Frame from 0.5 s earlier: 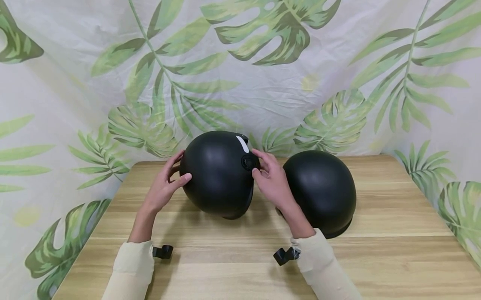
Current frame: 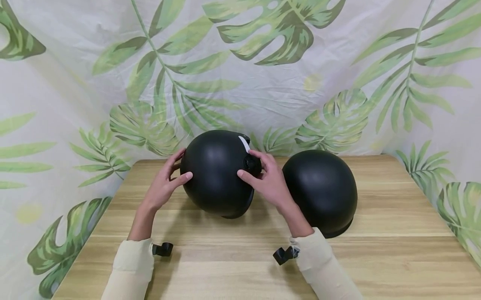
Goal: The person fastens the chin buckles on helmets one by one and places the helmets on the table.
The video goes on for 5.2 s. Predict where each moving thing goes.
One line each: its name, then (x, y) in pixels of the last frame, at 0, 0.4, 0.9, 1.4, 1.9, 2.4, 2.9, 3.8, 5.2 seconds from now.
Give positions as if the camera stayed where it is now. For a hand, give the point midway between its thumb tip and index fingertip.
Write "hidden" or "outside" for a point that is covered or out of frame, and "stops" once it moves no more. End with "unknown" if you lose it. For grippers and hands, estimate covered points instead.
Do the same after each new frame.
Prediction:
black helmet: (218, 173) (217, 177) (219, 183) (227, 189) stops
left hand: (181, 160) (180, 161) (183, 164) (191, 169) (192, 168) (194, 166) (194, 167) (195, 168) (282, 169)
right hand: (235, 161) (237, 165) (236, 169) (239, 169) (240, 168) (240, 169) (241, 170) (244, 168) (329, 169)

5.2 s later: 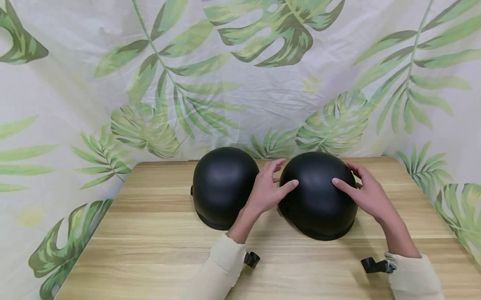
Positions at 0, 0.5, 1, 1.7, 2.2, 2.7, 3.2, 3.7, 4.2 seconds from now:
black helmet: (318, 195) (318, 195) (318, 195) (318, 194) (316, 190) (314, 188) stops
left hand: (282, 170) (284, 177) (282, 180) (282, 178) (283, 172) (281, 169) stops

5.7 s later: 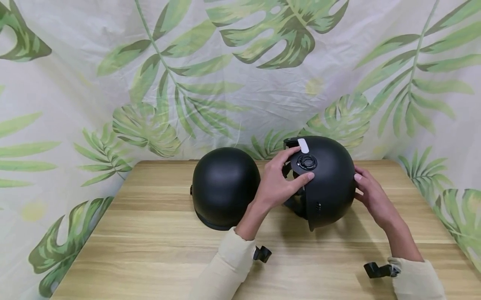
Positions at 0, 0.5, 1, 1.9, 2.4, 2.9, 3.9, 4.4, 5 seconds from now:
black helmet: (320, 182) (318, 182) (317, 181) (317, 185) (313, 184) (317, 185) (330, 182) stops
left hand: (297, 161) (298, 159) (299, 159) (314, 155) (322, 158) (328, 160) (283, 171) (280, 175) (280, 174)
right hand: (341, 170) (337, 173) (338, 170) (337, 170) (336, 169) (340, 167) (359, 163) (360, 167) (358, 172)

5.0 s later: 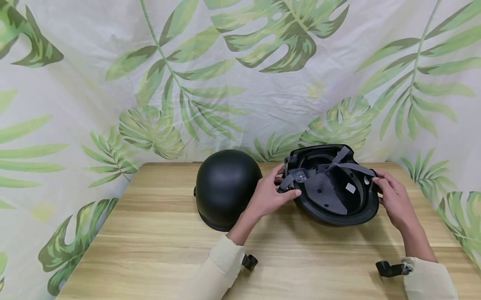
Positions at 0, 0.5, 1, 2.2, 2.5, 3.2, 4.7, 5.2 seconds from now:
left hand: (283, 175) (285, 178) (282, 177) (275, 174) (270, 171) (263, 167) (271, 172) (277, 168)
right hand: (359, 173) (360, 176) (360, 176) (328, 168) (299, 172) (275, 178) (301, 167) (319, 166)

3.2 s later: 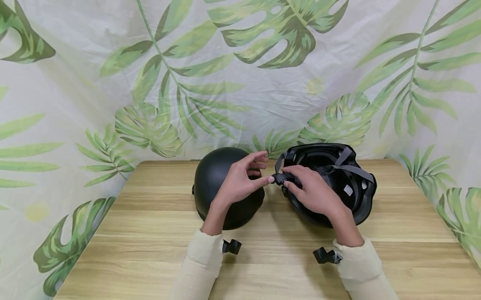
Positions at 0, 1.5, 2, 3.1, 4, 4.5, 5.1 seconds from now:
left hand: (262, 165) (270, 170) (276, 165) (261, 162) (264, 158) (272, 157) (292, 164)
right hand: (274, 175) (300, 164) (319, 163) (320, 163) (316, 164) (313, 169) (314, 169)

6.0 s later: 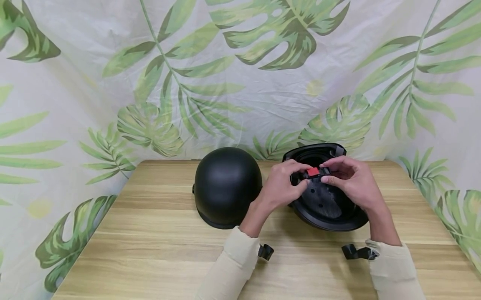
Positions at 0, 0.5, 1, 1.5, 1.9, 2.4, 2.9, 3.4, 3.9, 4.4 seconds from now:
left hand: (299, 174) (300, 174) (301, 174) (301, 173) (301, 176) (297, 182) (299, 183) (283, 175) (279, 174) (286, 177)
right hand: (312, 171) (312, 172) (312, 172) (307, 171) (307, 174) (306, 181) (306, 184) (331, 175) (349, 179) (349, 179)

